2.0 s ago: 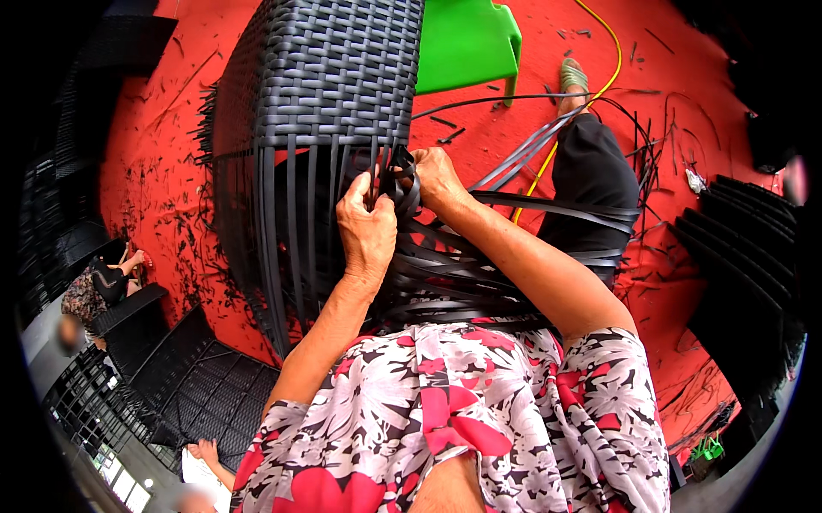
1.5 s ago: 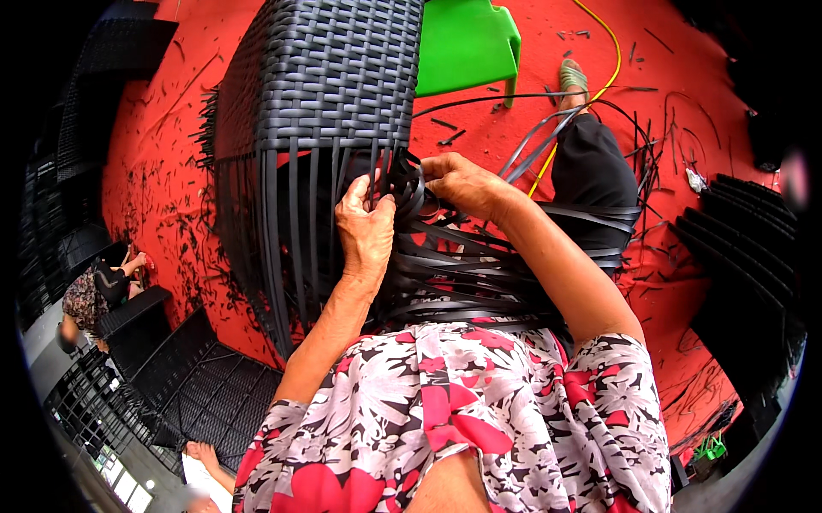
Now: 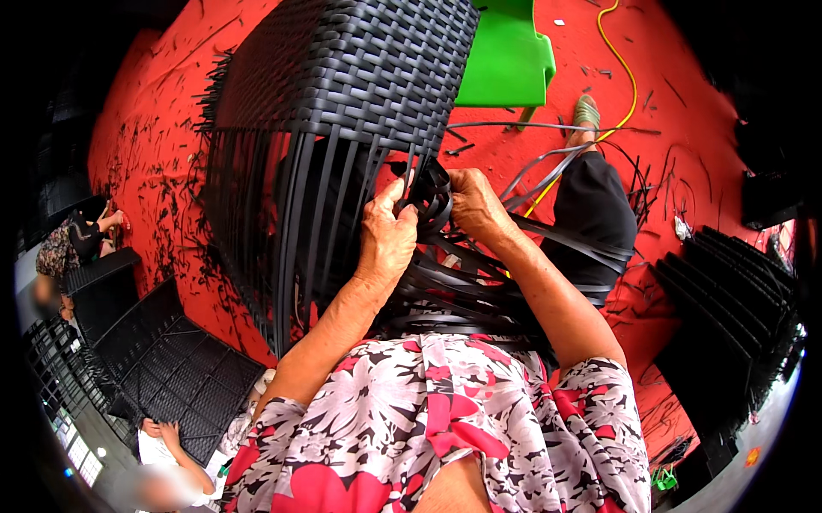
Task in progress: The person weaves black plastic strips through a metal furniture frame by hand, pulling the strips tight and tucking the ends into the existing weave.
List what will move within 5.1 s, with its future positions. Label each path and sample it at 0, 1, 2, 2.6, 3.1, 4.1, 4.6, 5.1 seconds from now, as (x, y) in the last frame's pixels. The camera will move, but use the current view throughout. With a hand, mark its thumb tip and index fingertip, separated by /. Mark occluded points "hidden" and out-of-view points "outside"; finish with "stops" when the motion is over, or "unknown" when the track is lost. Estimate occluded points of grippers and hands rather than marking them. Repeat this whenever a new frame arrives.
bunch of long black plastic strips: (437, 203) (446, 212) (485, 154) (547, 157) (570, 160) (478, 203) (453, 206) (447, 212)
left hand: (414, 205)/(412, 176) (423, 220)/(418, 189) (421, 210)/(416, 186) (421, 202)/(420, 177) (419, 196)/(421, 172) (415, 211)/(401, 170) (420, 221)/(386, 182) (419, 216)/(403, 183)
right hand: (424, 194)/(425, 202) (423, 165)/(410, 172) (531, 128)/(540, 118) (674, 161)/(686, 154) (750, 176)/(761, 171) (668, 183)/(658, 154) (438, 171)/(431, 166) (399, 193)/(389, 197)

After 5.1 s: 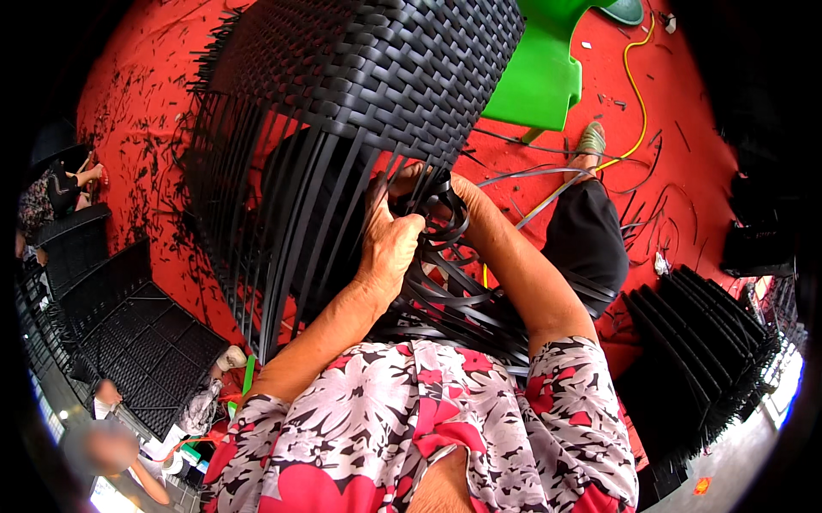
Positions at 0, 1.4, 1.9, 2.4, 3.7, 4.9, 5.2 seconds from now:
black wicker furniture frame: (337, 126) (354, 125) (360, 128) (353, 126) (353, 128) (343, 128) (340, 130)
bunch of long black plastic strips: (444, 215) (433, 211) (416, 216) (420, 224) (406, 231) (399, 239) (399, 250)
left hand: (419, 217)/(405, 179) (409, 201)/(406, 196) (391, 171)/(404, 195) (410, 202)/(411, 189) (392, 175)/(396, 199) (401, 204)/(402, 191) (402, 201)/(399, 191)
right hand: (399, 187)/(386, 190) (450, 173)/(447, 167) (422, 181)/(416, 172) (433, 191)/(419, 180) (406, 193)/(410, 166) (401, 184)/(391, 181) (387, 176)/(380, 179)

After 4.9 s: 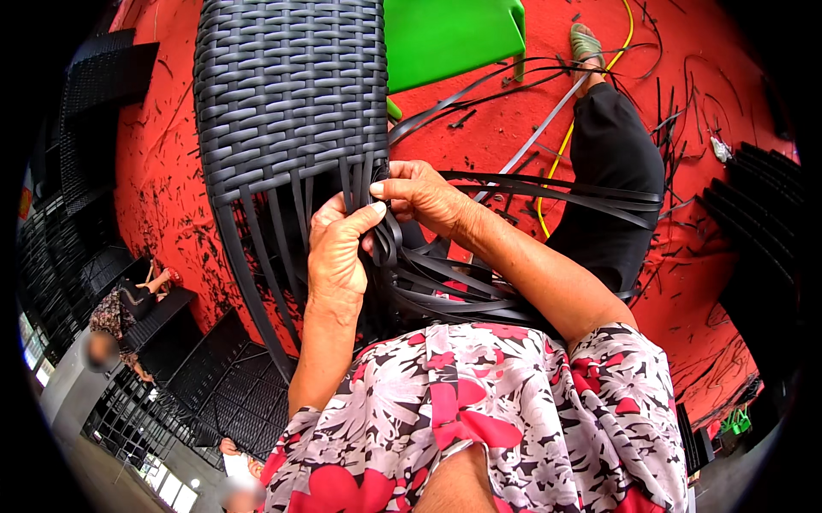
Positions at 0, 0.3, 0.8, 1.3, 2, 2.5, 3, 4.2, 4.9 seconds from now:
black wicker furniture frame: (293, 169) (293, 171) (299, 162) (310, 160) (309, 130) (307, 134) (306, 125) stops
bunch of long black plastic strips: (396, 237) (404, 246) (421, 249) (434, 251) (453, 214) (468, 197) (469, 192) (465, 199) (483, 191)
left hand: (378, 205)/(377, 192) (380, 201)/(374, 194) (370, 220)/(363, 204) (389, 246)/(376, 239) (385, 220)/(389, 230) (386, 225)/(383, 209) (384, 230)/(380, 212) (394, 199)/(395, 182) (399, 205)/(391, 159)
right hand: (373, 187)/(369, 187) (363, 184)/(363, 189) (384, 206)/(369, 189) (386, 207)/(385, 209) (421, 204)/(428, 212) (464, 184)/(480, 199) (442, 185)/(446, 160) (416, 196)/(448, 180) (482, 195)/(494, 188)

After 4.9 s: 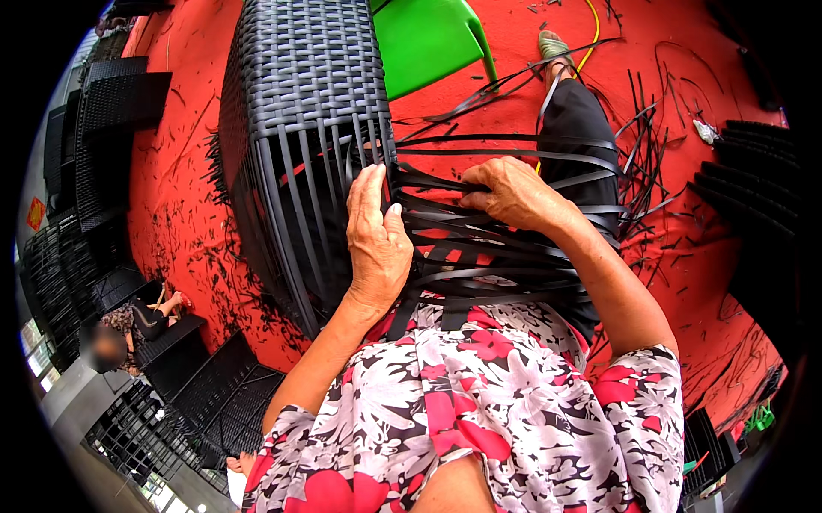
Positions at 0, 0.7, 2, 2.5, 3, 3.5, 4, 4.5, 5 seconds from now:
bunch of long black plastic strips: (469, 192) (573, 117) (479, 247) (504, 228) (500, 198) (508, 168) (510, 163) (494, 232) (463, 204)
left hand: (389, 208)/(378, 165) (579, 129)/(564, 135) (457, 139)/(474, 160) (529, 222)/(537, 271) (509, 217)/(524, 255) (523, 220)/(539, 261) (539, 215)/(551, 248) (425, 312)/(433, 243) (381, 205)/(367, 168)
right hand: (468, 196)/(480, 190) (654, 172)/(680, 120) (510, 294)/(525, 285) (526, 86)/(462, 119) (570, 62)/(520, 57) outside outside (474, 53)/(476, 83) (444, 117)/(435, 135)

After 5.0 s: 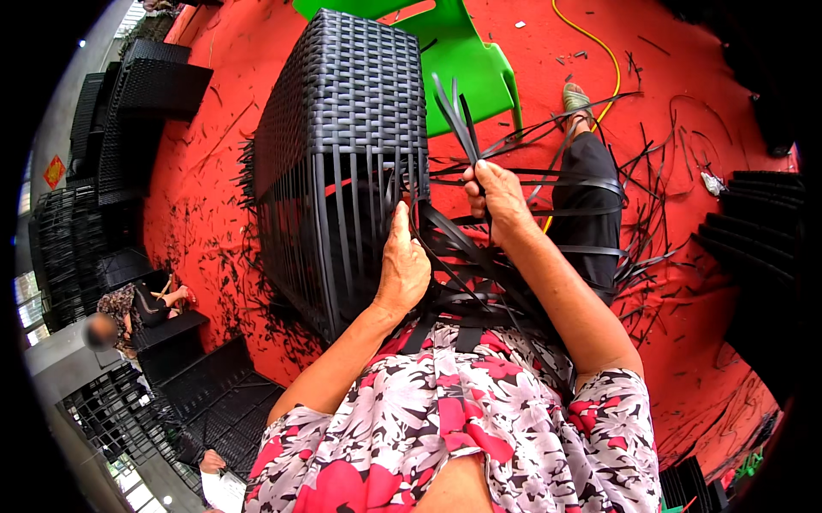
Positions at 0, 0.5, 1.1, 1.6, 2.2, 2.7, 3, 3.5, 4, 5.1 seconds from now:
black wicker furniture frame: (340, 160) (339, 163) (340, 167) (331, 152) (334, 170) (337, 172) (332, 176) (329, 181) (323, 190) (337, 193)
bunch of long black plastic strips: (485, 244) (468, 241) (466, 243) (451, 222) (454, 239) (459, 259) (454, 264) (474, 267) (459, 273) (468, 262)
left hand: (410, 236)/(401, 200) (422, 205)/(425, 192) (404, 197)/(414, 193) (393, 200)/(391, 200) (387, 216)/(398, 196) (394, 236)/(402, 204) (396, 235)/(404, 217) (395, 237)/(401, 239) (398, 239)/(406, 238) (419, 241)/(413, 243)
right hand: (477, 161)/(467, 177) (441, 161)/(439, 176) (419, 179)/(425, 187) (398, 167)/(403, 167) (412, 198)/(410, 197) (405, 199)/(408, 188) (404, 208)/(396, 202) (476, 175)/(464, 170) (397, 218)/(389, 223) (406, 240)/(397, 243)

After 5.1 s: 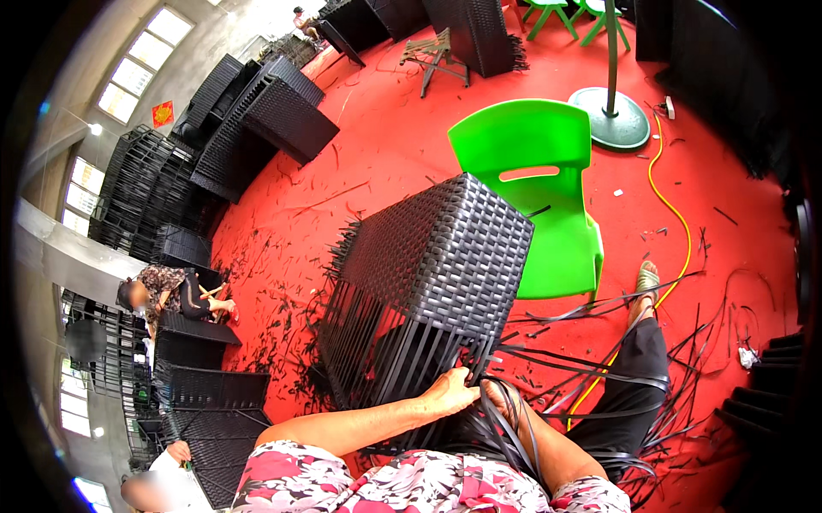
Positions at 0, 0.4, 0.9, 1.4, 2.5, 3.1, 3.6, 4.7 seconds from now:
black wicker furniture frame: (417, 305) (436, 317) (442, 313) (439, 324) stops
bunch of long black plastic strips: (514, 417) (513, 417) (563, 442) (555, 445) (523, 420) (535, 439) (525, 440) (495, 420)
left hand: (481, 388)/(475, 387) (473, 383)/(475, 383) (471, 387)/(480, 386) (480, 391)/(489, 386) (470, 384)/(468, 362) (474, 384)/(472, 362) (473, 381)/(477, 366) (480, 394)/(481, 385)

